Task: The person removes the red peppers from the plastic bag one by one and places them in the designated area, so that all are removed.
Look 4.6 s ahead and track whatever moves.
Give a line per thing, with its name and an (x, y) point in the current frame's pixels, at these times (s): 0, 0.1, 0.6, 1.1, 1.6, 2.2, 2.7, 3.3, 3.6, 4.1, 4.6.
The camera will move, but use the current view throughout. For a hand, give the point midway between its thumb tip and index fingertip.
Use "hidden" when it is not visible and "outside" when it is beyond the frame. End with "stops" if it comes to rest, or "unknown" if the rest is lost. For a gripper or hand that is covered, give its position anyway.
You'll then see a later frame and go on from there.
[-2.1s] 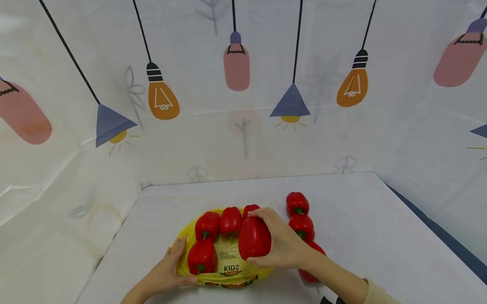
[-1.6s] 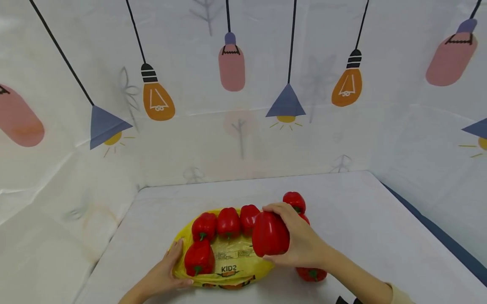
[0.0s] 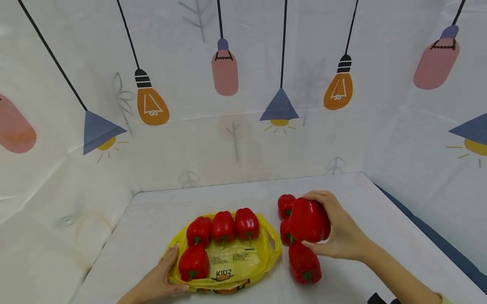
red bell pepper: (309, 220) (312, 220) (326, 213) (333, 207) (327, 203) (313, 205) (312, 207) stops
right hand: (307, 223) (310, 223) (324, 217) (331, 211) (326, 205) (312, 207) (309, 209) (311, 209) (313, 201) (299, 204) (283, 207)

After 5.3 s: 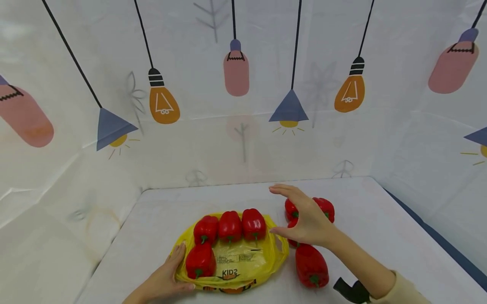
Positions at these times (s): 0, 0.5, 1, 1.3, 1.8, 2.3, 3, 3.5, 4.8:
right hand: (272, 213) (253, 217) (229, 231) (218, 232) (205, 231) (198, 235) (194, 241) (191, 251) (187, 264)

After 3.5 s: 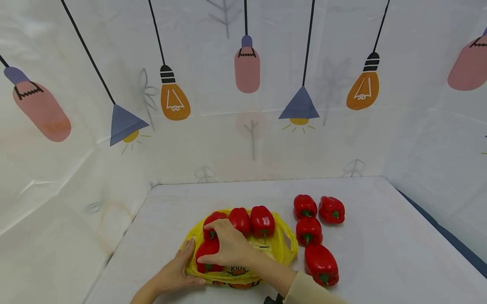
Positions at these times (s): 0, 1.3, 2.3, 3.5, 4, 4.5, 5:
red bell pepper: (209, 256) (207, 255) (221, 222) (256, 213) (271, 210) (283, 207) (294, 205)
right hand: (200, 246) (197, 259) (214, 224) (250, 216) (265, 211) (278, 209) (290, 206)

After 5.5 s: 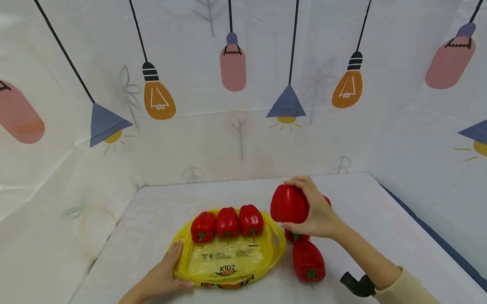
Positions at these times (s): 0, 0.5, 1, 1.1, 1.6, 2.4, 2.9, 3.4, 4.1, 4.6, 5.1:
red bell pepper: (289, 204) (300, 206) (312, 208) (314, 208) (324, 210) (335, 214) (330, 231) (325, 229) stops
right hand: (286, 206) (297, 207) (310, 209) (312, 210) (323, 212) (333, 217) (327, 234) (324, 234) (330, 203) (316, 202) (302, 210)

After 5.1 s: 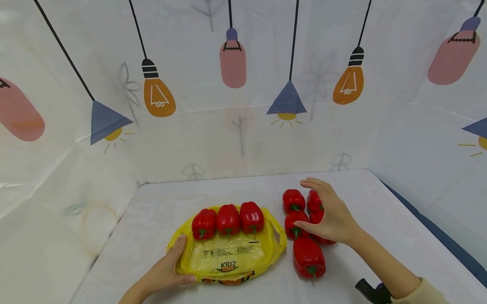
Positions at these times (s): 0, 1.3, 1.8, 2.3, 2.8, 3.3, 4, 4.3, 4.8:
red bell pepper: (252, 217) (252, 217) (252, 217) (252, 217) (249, 216) (249, 218) (250, 213) (245, 209) (248, 204)
right hand: (302, 207) (258, 212) (246, 210) (235, 208) (238, 216) (243, 218) (242, 215) (239, 211) (242, 206)

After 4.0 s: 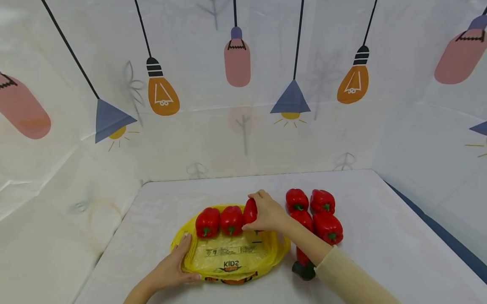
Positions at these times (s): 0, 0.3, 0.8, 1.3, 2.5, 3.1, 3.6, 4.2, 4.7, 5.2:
red bell pepper: (253, 212) (249, 208) (252, 203) (262, 201) (300, 199) (320, 202) (335, 209) (346, 243) (343, 259) (341, 261)
right hand: (245, 214) (243, 210) (246, 205) (256, 203) (295, 201) (317, 203) (335, 209) (341, 247) (339, 264) (336, 265)

